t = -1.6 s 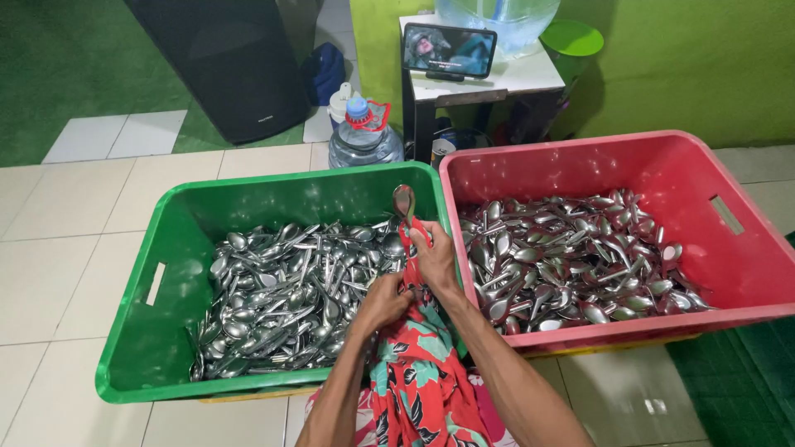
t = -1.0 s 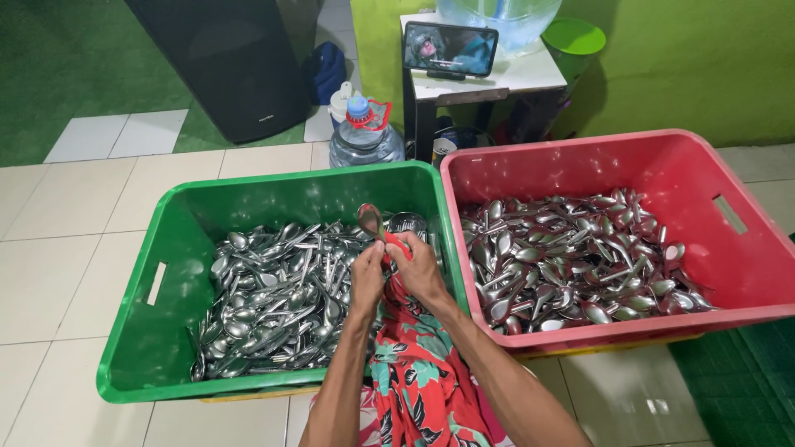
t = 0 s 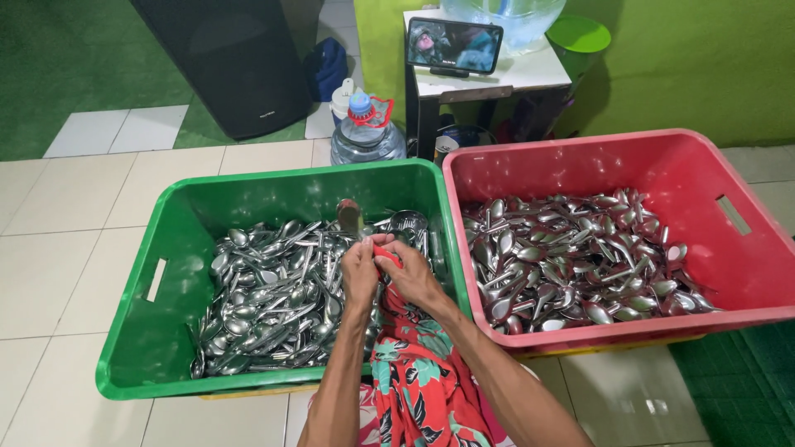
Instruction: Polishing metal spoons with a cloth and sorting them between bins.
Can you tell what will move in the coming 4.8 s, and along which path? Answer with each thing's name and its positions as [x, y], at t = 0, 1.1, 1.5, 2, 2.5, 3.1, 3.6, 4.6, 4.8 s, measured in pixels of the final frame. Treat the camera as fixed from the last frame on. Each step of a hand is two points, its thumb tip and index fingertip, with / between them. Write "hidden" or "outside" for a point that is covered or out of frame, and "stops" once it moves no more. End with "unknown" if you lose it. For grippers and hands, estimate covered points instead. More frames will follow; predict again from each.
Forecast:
metal spoon: [355, 228] [393, 255] [388, 253] [384, 256] [384, 256] [384, 255] [397, 257] [387, 255] [395, 260]
left hand: [368, 239]/[387, 238] [385, 265]/[399, 274] [380, 262]/[392, 280] stops
right hand: [379, 261]/[376, 254] [405, 233]/[404, 230] [394, 244]/[394, 236] [385, 251]/[385, 242] [385, 251]/[384, 243] [387, 248]/[386, 242] [421, 227]/[421, 224] [389, 245]/[392, 242] [410, 231]/[410, 229]

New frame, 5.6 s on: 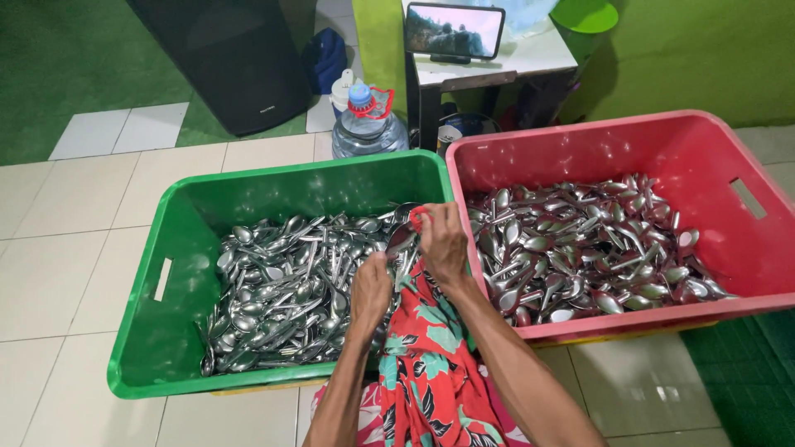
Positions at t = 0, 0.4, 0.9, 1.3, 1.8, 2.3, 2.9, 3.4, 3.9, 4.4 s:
red floral cloth: [427, 350] [425, 361] [424, 361] [423, 348] [423, 368] [423, 377] [423, 386] [421, 387] [421, 382] [424, 373]
metal spoon: [394, 247] [392, 248] [397, 247] [398, 233] [402, 231] [374, 269] [368, 258] [357, 260] [379, 275] [393, 286]
left hand: [376, 260]/[390, 275] [386, 253]/[396, 257] [392, 255]/[403, 257] [391, 252]/[398, 240] [413, 259]/[412, 242] [349, 238]/[366, 225] [349, 230]/[377, 222] [330, 234]/[355, 229] [358, 226]/[389, 222] [378, 237]/[406, 250]
right hand: [427, 214]/[424, 212] [402, 227]/[394, 220] [404, 223]/[395, 214] [427, 219]/[423, 211] [404, 233]/[404, 228] [371, 258]/[376, 265] [371, 268]/[363, 257] [368, 286]/[361, 283] [380, 262]/[376, 254] [394, 246]/[390, 237]

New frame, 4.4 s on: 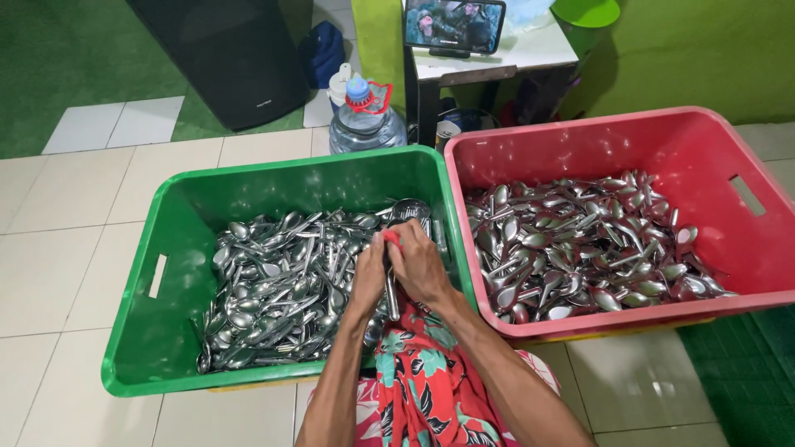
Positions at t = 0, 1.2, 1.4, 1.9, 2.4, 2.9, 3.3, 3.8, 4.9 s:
red floral cloth: [421, 370] [423, 362] [423, 351] [422, 367] [420, 368] [423, 370] [420, 354] [421, 379] [424, 374]
metal spoon: [390, 283] [385, 246] [386, 240] [408, 249] [406, 236] [397, 271] [381, 266] [367, 257] [356, 269]
left hand: [375, 233]/[402, 246] [381, 247]/[386, 235] [388, 250]/[376, 225] [409, 266]/[412, 253] [433, 257]/[393, 217] [385, 240]/[398, 258] [366, 234]/[379, 262] [345, 224]/[377, 211] [330, 225]/[346, 222]
right hand: [390, 242]/[386, 233] [398, 226]/[394, 222] [421, 219]/[425, 215] [406, 236]/[404, 233] [416, 227]/[412, 217] [405, 231]/[403, 203] [402, 247]/[397, 243] [369, 259]/[355, 247] [386, 292]/[375, 293]

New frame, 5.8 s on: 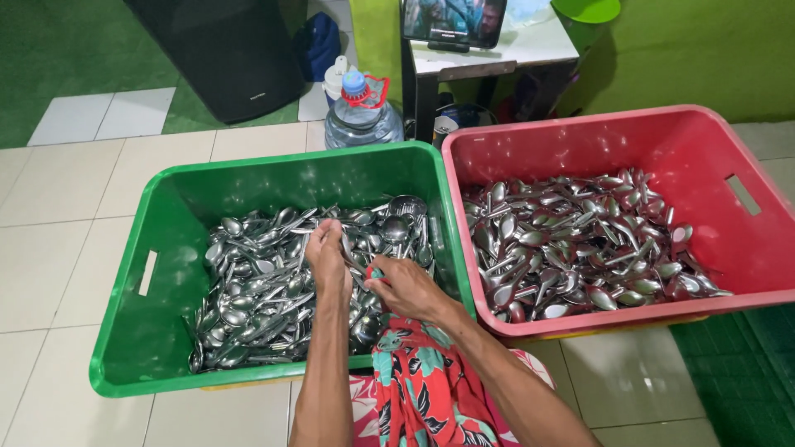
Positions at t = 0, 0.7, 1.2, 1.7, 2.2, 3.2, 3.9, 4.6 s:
red floral cloth: [420, 375] [420, 367] [423, 350] [410, 340] [422, 343] [423, 324] [420, 357] [423, 365]
metal spoon: [350, 261] [391, 239] [369, 248] hidden hidden hidden hidden hidden
metal spoon: hidden hidden hidden hidden hidden [304, 250] [378, 238] [381, 252]
left hand: [333, 220]/[327, 222] [385, 238]/[398, 229] [361, 264]/[367, 249] [426, 240]/[435, 211] [352, 302]/[372, 276] [312, 270]/[311, 273] [366, 245]/[376, 255] [372, 264]/[383, 273]
right hand: [372, 284]/[372, 277] [400, 232]/[398, 215] [415, 230]/[414, 223] [404, 259]/[396, 248] [438, 212]/[438, 206] [414, 221]/[415, 208] [397, 236]/[393, 227] [393, 233]/[393, 232]

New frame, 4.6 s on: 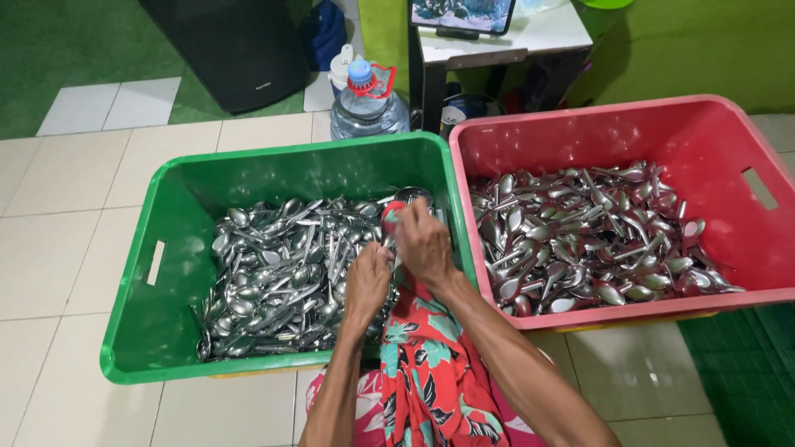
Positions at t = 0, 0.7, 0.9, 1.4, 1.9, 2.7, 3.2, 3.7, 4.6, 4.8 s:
red floral cloth: [429, 355] [426, 340] [428, 362] [428, 338] [427, 358] [424, 340] [429, 369] [428, 367] [427, 358] [429, 349]
metal spoon: [388, 242] [389, 231] [379, 237] [393, 229] [389, 240] [388, 235] [373, 223] [384, 236] [393, 245] [397, 244]
left hand: [379, 254]/[389, 264] [373, 241]/[387, 249] [371, 238]/[387, 245] [386, 244]/[395, 252] [381, 245]/[392, 257] [383, 235]/[367, 234] [352, 235]/[376, 232] [369, 238]/[384, 234] [392, 257]/[395, 246] [391, 255]/[394, 247]
right hand: [400, 223]/[400, 222] [422, 207]/[417, 189] [395, 225]/[385, 209] [421, 214]/[414, 204] [400, 222]/[395, 212] [422, 210]/[414, 209] [364, 252]/[378, 250] [397, 231]/[395, 226] [406, 226]/[399, 219] [418, 221]/[414, 210]

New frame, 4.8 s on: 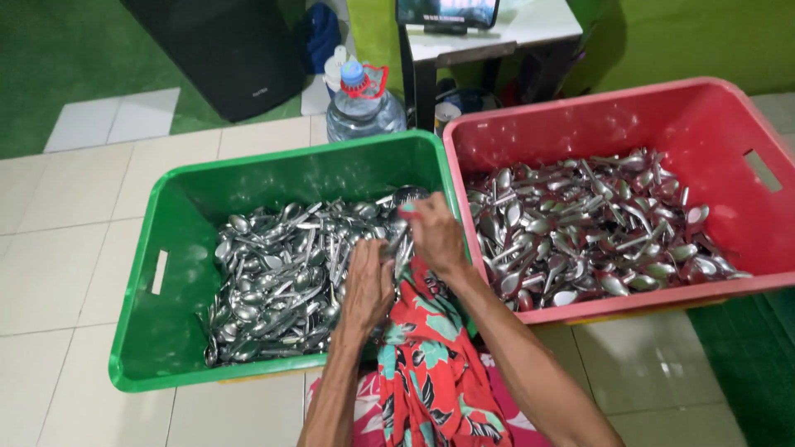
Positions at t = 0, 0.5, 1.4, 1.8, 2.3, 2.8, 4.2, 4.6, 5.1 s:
red floral cloth: [429, 345] [427, 339] [429, 365] [425, 368] [432, 361] [433, 336] [436, 350] [432, 349] [436, 343]
metal spoon: [393, 242] [390, 230] [364, 231] [360, 199] hidden hidden hidden hidden hidden
round metal serving spoon: hidden hidden [398, 225] [398, 225] [398, 225] [398, 225] [341, 215] [349, 203] [369, 206]
left hand: [386, 254]/[389, 246] [374, 237]/[394, 228] [358, 237]/[372, 229] [336, 218]/[356, 203] [347, 252]/[346, 246] [372, 246]/[367, 241] [332, 212]/[333, 211] [354, 207]/[346, 212] [369, 227]/[385, 234]
right hand: [412, 218]/[408, 208] [424, 203]/[429, 196] [382, 268]/[381, 268] [392, 285]/[401, 287] [416, 247]/[420, 247] [446, 219]/[447, 220] [405, 237]/[402, 226] [396, 246]/[396, 233] [426, 220]/[423, 210]

